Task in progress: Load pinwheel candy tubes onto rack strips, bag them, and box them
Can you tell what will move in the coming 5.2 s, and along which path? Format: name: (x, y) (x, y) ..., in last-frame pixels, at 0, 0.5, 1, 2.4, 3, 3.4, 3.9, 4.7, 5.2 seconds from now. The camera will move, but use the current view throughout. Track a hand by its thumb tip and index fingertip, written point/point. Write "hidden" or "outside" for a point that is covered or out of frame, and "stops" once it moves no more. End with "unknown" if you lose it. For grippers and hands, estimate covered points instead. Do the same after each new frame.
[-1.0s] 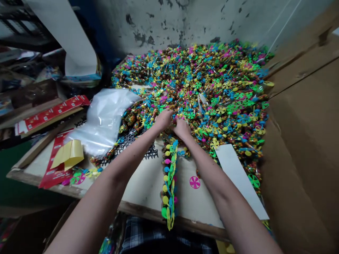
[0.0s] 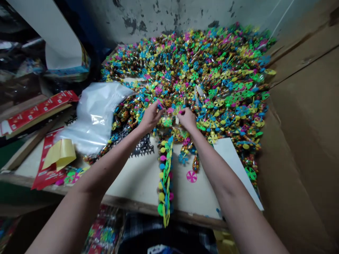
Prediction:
rack strip of pinwheel candy tubes: (166, 179) (166, 179) (166, 179) (162, 164) (161, 166) stops
candy tube with pink pinwheel: (159, 107) (141, 172) (160, 224) (162, 191) (163, 197) (162, 199) stops
candy tube with green pinwheel: (180, 111) (195, 171) (172, 219) (175, 188) (170, 196) (169, 199) stops
pink-capped candy tube with green pinwheel: hidden hidden hidden hidden hidden hidden hidden (144, 86) (142, 181)
pink-capped candy tube with green pinwheel: hidden hidden hidden hidden hidden hidden hidden (170, 93) (199, 184)
left hand: (163, 109)/(165, 108) (146, 178)/(144, 171) (156, 220)/(160, 217) (160, 199)/(163, 194) (160, 200)/(165, 196) (158, 204)/(163, 197) (138, 108)/(143, 107) (146, 91)/(147, 90) (144, 183)/(143, 180)
right hand: (179, 113)/(180, 111) (191, 168)/(195, 157) (172, 218)/(173, 212) (173, 197)/(170, 191) (173, 199)/(167, 195) (173, 202)/(166, 197) (179, 117)/(173, 116) (168, 98)/(165, 95) (192, 188)/(192, 182)

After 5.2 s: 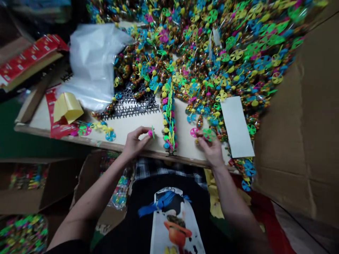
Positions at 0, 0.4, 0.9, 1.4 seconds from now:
pink-capped candy tube with green pinwheel: (151, 132) (167, 153) stops
pink-capped candy tube with green pinwheel: (205, 134) (178, 152) (174, 153) (175, 153)
left hand: (153, 134)/(152, 132) (165, 154)/(166, 153) (167, 154)/(167, 152) (161, 155)/(160, 150)
right hand: (198, 137)/(198, 134) (177, 153)/(179, 151) (171, 153)/(175, 153) (201, 149)/(203, 140)

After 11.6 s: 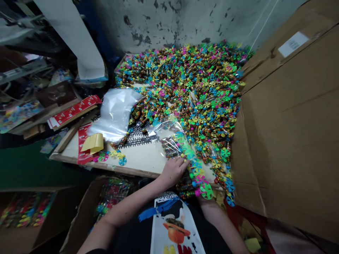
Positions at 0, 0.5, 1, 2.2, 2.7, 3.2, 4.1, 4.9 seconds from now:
rack strip of pinwheel candy tubes: (186, 166) (182, 165) (183, 167) (183, 153) (175, 153) (170, 150) (168, 151) (168, 155)
clear plastic bag: (176, 145) (176, 152) (176, 154) (179, 148) (174, 152) (168, 149) (168, 153) (168, 160)
left hand: (183, 166)/(188, 162) (177, 162)/(182, 158) (180, 168)/(184, 165) (189, 170)/(191, 166) (191, 175)/(194, 172) (181, 176)/(185, 170) (171, 174)/(178, 173) (157, 179)/(158, 170)

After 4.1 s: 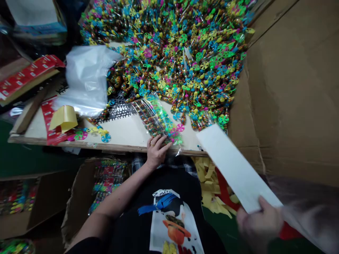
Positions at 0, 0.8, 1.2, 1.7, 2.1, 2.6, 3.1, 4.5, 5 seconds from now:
rack strip of pinwheel candy tubes: (160, 121) (159, 125) (162, 132) (161, 135) stops
clear plastic bag: (160, 123) (160, 131) (162, 140) (162, 142) (161, 142) (158, 145) (157, 145) (160, 145) (160, 140)
left hand: (165, 146)/(172, 144) (149, 152)/(149, 143) (150, 160)/(139, 152) (149, 176)/(144, 169) (149, 165)/(149, 164) (147, 173)/(148, 176) (140, 180)/(148, 189) (145, 167)/(148, 159) (142, 167)/(145, 165)

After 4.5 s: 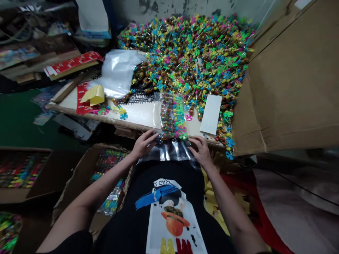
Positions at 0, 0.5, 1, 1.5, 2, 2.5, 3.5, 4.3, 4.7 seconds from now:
rack strip of pinwheel candy tubes: (173, 116) (174, 116) (175, 115) (174, 115) (173, 115) (163, 100) (169, 118) stops
clear plastic bag: (172, 125) (173, 117) (174, 117) (174, 115) (172, 115) (163, 100) (169, 118) stops
red label with yellow backing: (93, 95) (93, 95) (93, 95) (93, 95) (93, 95) (93, 95) (93, 95) (94, 93) (98, 73)
left hand: (155, 142)/(158, 137) (155, 136)/(157, 137) (154, 129)/(154, 136) (154, 127)/(154, 124) (173, 135)/(167, 120) (153, 121)/(156, 117) (146, 95)/(147, 100) (104, 95)/(101, 99) (84, 61)/(83, 72)
right hand: (190, 146)/(189, 142) (188, 139)/(187, 140) (189, 132)/(189, 139) (195, 128)/(192, 129) (184, 123)/(183, 126) (159, 103)/(161, 113) unknown

